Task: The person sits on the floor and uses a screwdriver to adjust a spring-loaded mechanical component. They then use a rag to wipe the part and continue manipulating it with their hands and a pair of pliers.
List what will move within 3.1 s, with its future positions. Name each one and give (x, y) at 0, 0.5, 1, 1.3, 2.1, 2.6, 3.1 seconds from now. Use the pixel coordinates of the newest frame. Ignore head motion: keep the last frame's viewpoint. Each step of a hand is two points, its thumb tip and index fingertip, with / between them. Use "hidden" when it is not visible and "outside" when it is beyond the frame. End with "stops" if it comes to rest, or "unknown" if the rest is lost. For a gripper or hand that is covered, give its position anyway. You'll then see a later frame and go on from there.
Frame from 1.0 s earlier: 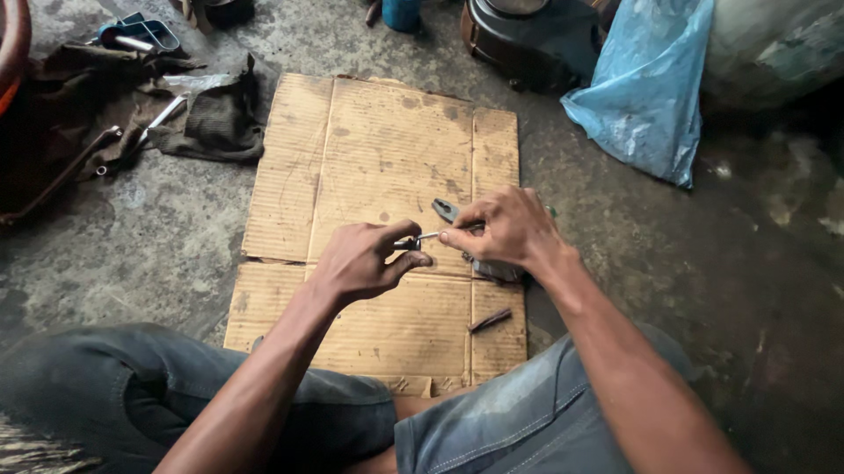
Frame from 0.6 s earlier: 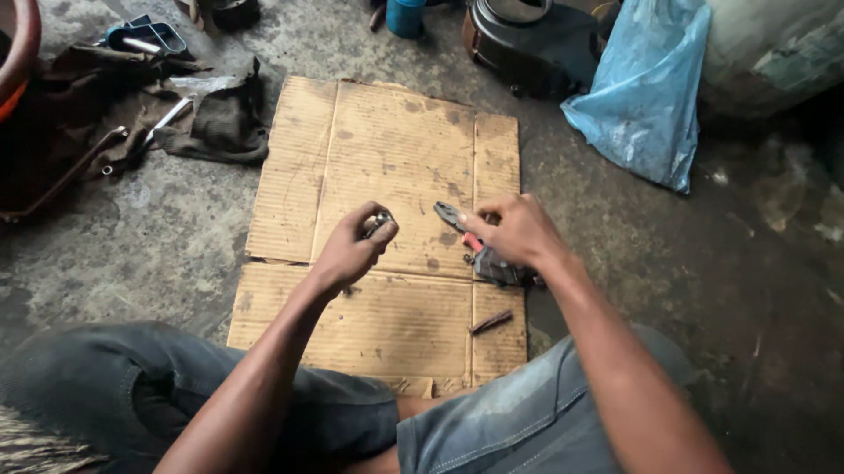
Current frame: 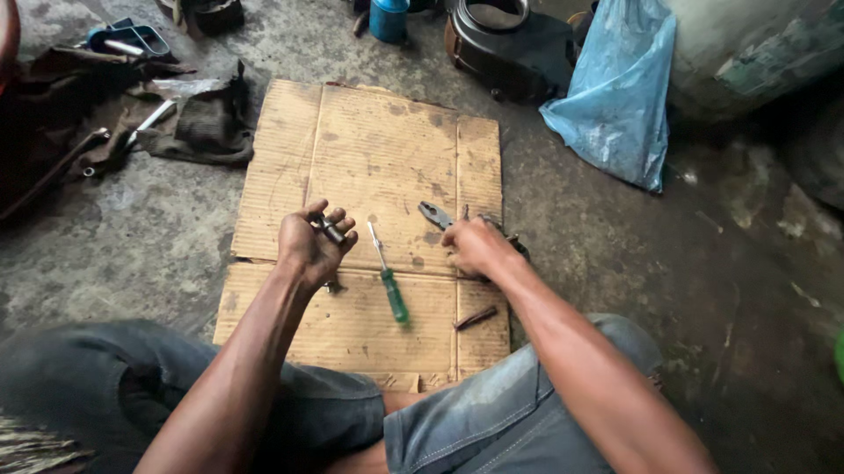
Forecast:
spring-loaded metal component: (328, 229) (322, 226) (325, 251) (327, 267) stops
small round metal cap: (334, 286) (334, 286) hidden hidden (389, 215) stops
left hand: (319, 209)/(325, 206) (332, 207)/(343, 209) (354, 261)/(325, 269) (356, 241)/(343, 254) (375, 216)/(383, 214) stops
right hand: (449, 262)/(444, 241) (419, 245)/(418, 235) (414, 256)/(407, 245) (416, 250)/(413, 237) (398, 220)/(398, 206) (395, 218)/(395, 198) (398, 217)/(397, 211)

